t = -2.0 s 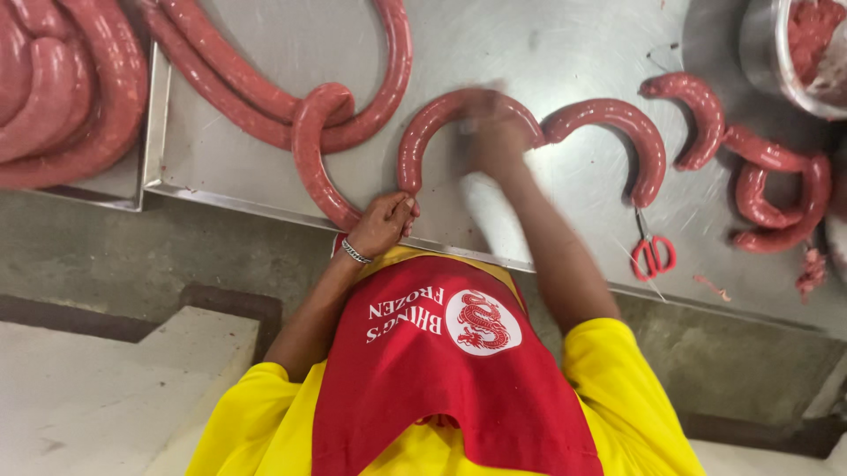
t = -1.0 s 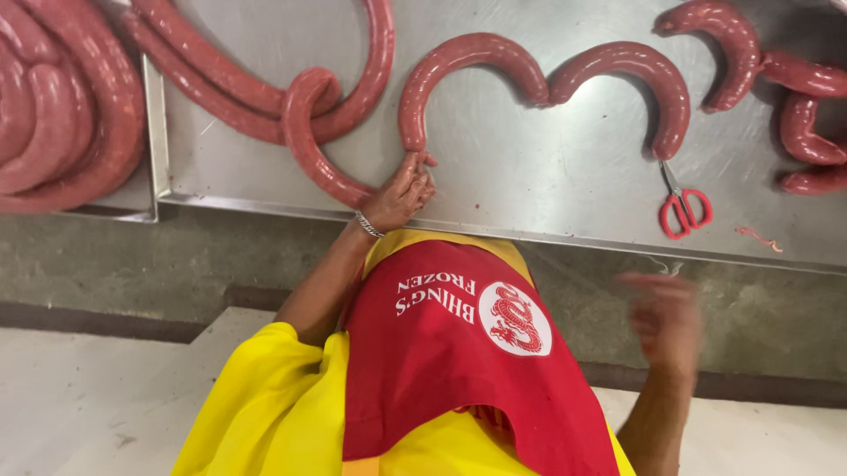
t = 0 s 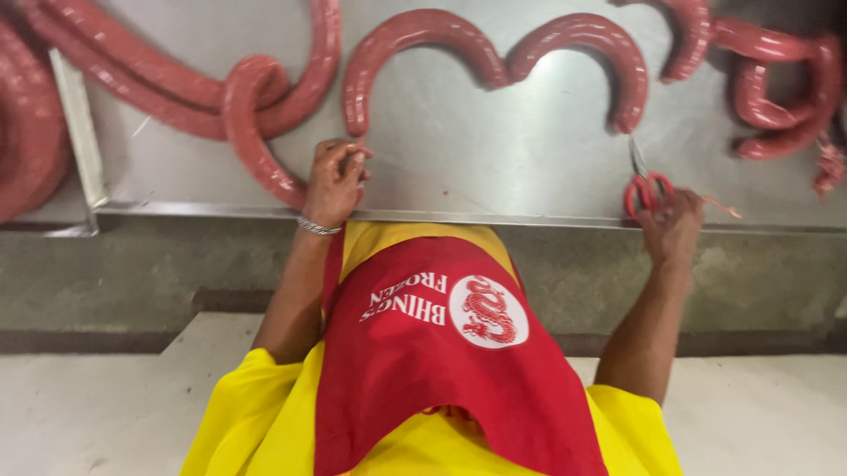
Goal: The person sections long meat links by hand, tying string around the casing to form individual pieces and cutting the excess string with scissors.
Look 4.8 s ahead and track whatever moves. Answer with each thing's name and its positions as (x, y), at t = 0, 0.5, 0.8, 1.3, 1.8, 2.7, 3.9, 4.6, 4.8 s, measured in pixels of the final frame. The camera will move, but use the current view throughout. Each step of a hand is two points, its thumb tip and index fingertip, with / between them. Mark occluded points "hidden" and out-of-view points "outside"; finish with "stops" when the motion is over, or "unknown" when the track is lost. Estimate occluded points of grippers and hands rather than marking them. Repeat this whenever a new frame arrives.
red-handled scissors: (644, 184) (500, 211) (436, 195) (472, 196) (592, 162) (619, 170) stops
long looped sausage: (242, 99) (284, 105) (305, 107) (318, 101) (294, 87) (329, 67) (297, 113) (342, 113) (349, 119)
pair of tied sausage links: (507, 73) (534, 73) (548, 78) (561, 65) (561, 65) (830, 142) hidden hidden hidden
thin white string: (430, 192) (447, 176) hidden hidden hidden (481, 194) hidden hidden (572, 222)
left hand: (364, 156)/(367, 149) (382, 158)/(393, 157) (391, 162)/(401, 167) (401, 165)/(405, 181) (418, 165)/(418, 162) (438, 160)/(436, 160) (459, 173)/(467, 166) (448, 162)/(454, 171) (456, 164)/(460, 173)
right hand: (645, 208)/(664, 196) (500, 226)/(502, 211) (434, 216)/(434, 202) (471, 214)/(475, 203) (599, 145)/(612, 114) (816, 152)/(829, 152) (500, 202)/(504, 123) (609, 253)/(603, 254) (595, 216)/(597, 225)

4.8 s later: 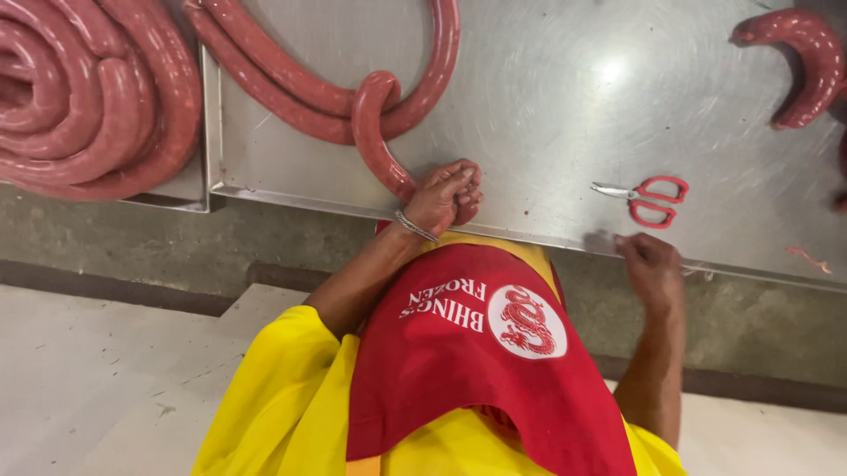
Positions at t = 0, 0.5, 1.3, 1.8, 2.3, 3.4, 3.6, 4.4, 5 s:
red-handled scissors: (644, 198) (644, 198) (644, 198) (644, 198) (644, 198) (621, 188) (688, 181) (501, 135) (670, 171)
long looped sausage: (369, 106) (368, 102) (363, 89) (386, 94) (377, 106) (399, 107) (372, 103) (362, 89) (332, 100)
thin white string: (582, 242) hidden hidden hidden (512, 191) (598, 198) (613, 199) (627, 206) (574, 168)
left hand: (471, 165)/(474, 175) (503, 194)/(495, 156) (470, 174)/(478, 182) (502, 185)/(504, 155) (484, 198)/(492, 188) (516, 126)/(528, 124) (496, 92)/(510, 87) (510, 88)/(516, 82) (537, 190)/(543, 186)
right hand: (610, 239)/(610, 249) (493, 220)/(490, 201) (563, 210)/(564, 214) (503, 209)/(501, 198) (545, 192)/(538, 195) (647, 204)/(654, 190) (680, 208)/(700, 207) (494, 160)/(534, 170) (633, 175)/(659, 157)

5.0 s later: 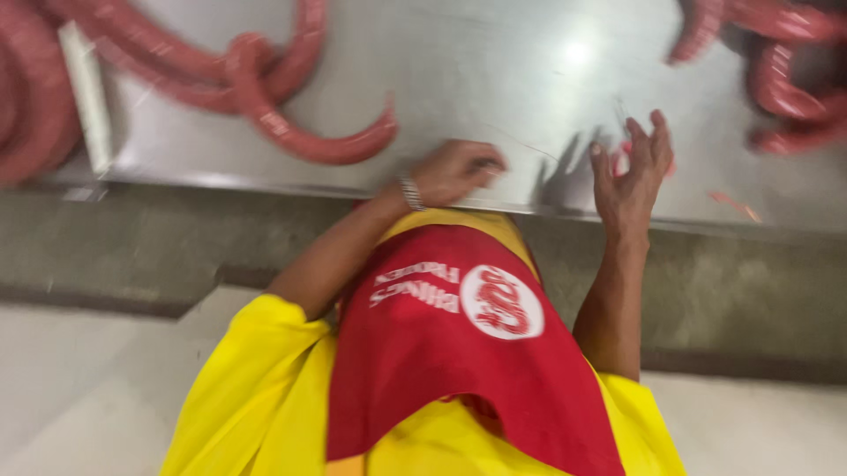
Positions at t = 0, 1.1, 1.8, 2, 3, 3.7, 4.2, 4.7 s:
red-handled scissors: (627, 152) (670, 162) stops
long looped sausage: (246, 73) (246, 73) (246, 73) (246, 73) (282, 69) (405, 53) (352, 88) (310, 108)
thin white string: (529, 148) (486, 176) (480, 178) (479, 179) hidden hidden (692, 112) (692, 112)
left hand: (493, 172)/(499, 168) (483, 184)/(497, 181) (479, 171)/(489, 165) (478, 175)/(485, 171) (355, 112)/(298, 88) (457, 149)/(461, 109) (410, 196)/(419, 178) (413, 207)/(378, 184)
right hand: (589, 155)/(614, 137) (518, 171)/(516, 183) (481, 192)/(481, 160) (489, 190)/(491, 185) (470, 140)/(482, 84) (719, 168)/(668, 147) (495, 166)/(496, 131) (477, 135)/(487, 123)

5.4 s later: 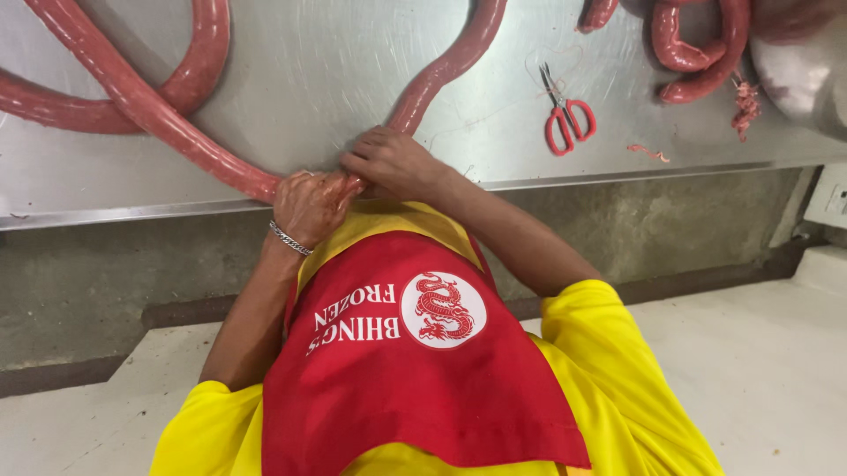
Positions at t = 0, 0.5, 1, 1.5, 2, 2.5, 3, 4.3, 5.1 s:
long looped sausage: (159, 119) (156, 120) (128, 139) (106, 143) (100, 126) (85, 129) (76, 143) (49, 139) (48, 135)
thin white string: (536, 90) (536, 90) (491, 134) (433, 151) (390, 194) (340, 215) (335, 196) (483, 233) (297, 172)
left hand: (361, 188)/(340, 189) (355, 193)/(324, 188) (357, 188)/(333, 138) (312, 119)/(319, 128) (276, 118)/(304, 134) (260, 118)/(285, 129) (256, 115)/(288, 131) (252, 142)/(250, 154) (264, 145)/(268, 155)
right hand: (365, 188)/(349, 162) (409, 163)/(416, 130) (534, 88)/(534, 86) (601, 90)/(627, 67) (449, 49)/outside (351, 159)/(297, 150) (366, 138)/(371, 136) (586, 257)/(592, 266) (342, 194)/(315, 141)

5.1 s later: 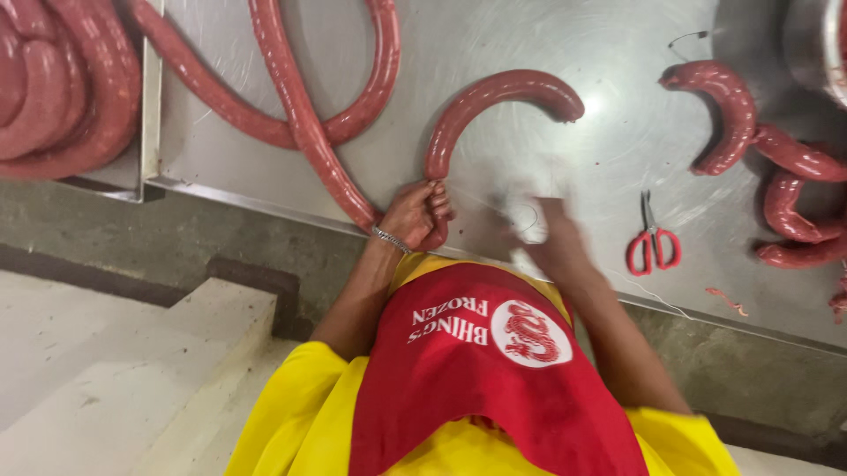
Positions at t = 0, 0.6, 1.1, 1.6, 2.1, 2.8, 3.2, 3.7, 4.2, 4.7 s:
long looped sausage: (308, 132) (307, 139) (312, 138) (308, 132) (323, 150) (309, 150) (312, 141) (337, 133) (366, 139) (334, 131)
thin white string: (529, 225) (450, 194) (522, 243) (596, 293) (557, 258) (500, 205) (635, 338) (648, 328) (664, 317) (683, 303)
left hand: (436, 180)/(437, 189) (432, 178)/(429, 190) (434, 182)/(439, 185) (436, 177)/(439, 187) (450, 195)/(454, 209) (460, 182)/(468, 188) (455, 192)/(461, 181) (475, 205)/(475, 185) (471, 175)/(489, 185) (469, 170)/(475, 162)
right hand: (501, 241)/(506, 195) (543, 242)/(574, 204) (719, 266)/(713, 259) (630, 311)/(626, 312) (546, 101)/(566, 57) (622, 290)/(611, 277) (666, 360)/(658, 352) (683, 178)/(699, 148) (537, 205)/(529, 165) (781, 357)/(782, 347)

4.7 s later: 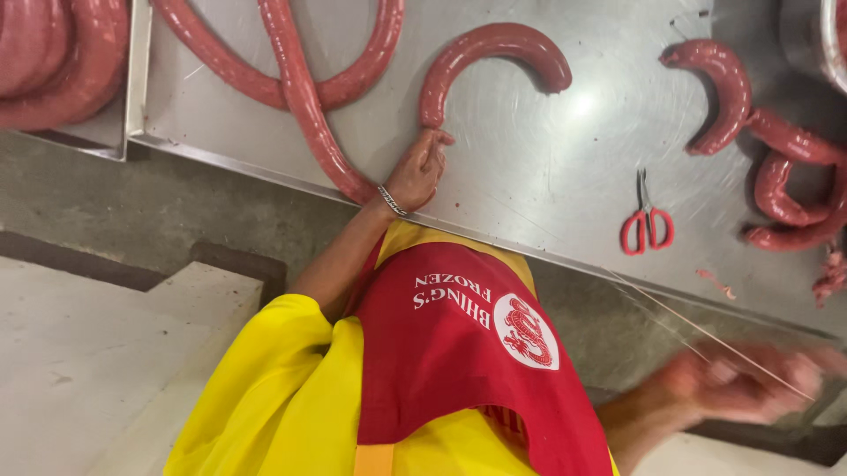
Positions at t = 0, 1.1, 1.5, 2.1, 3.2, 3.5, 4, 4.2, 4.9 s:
red-handled scissors: (646, 219) (646, 219) (646, 219) (494, 191) (611, 216) stops
long looped sausage: (303, 99) (261, 76) (291, 95) (308, 98) (337, 96) (337, 90) (337, 90) (337, 90) (325, 94)
thin white string: (648, 297) (613, 353) (501, 247) (444, 171) (481, 184) (480, 187) (477, 194) (490, 183) hidden
left hand: (445, 152)/(451, 144) (475, 167)/(473, 163) (431, 134)/(436, 145) (421, 143)/(430, 149) (449, 145)/(467, 143) (445, 188)/(460, 186) (461, 192)/(473, 191) (457, 183)/(468, 180) (406, 188)/(406, 136)
right hand: (742, 356)/(743, 346) (724, 449)/(712, 456) (652, 289)/(683, 282) (484, 210)/(518, 197) (504, 206)/(493, 216) (453, 184)/(441, 166) (480, 210)/(483, 207) (528, 205)/(517, 193) (527, 82)/(584, 36)

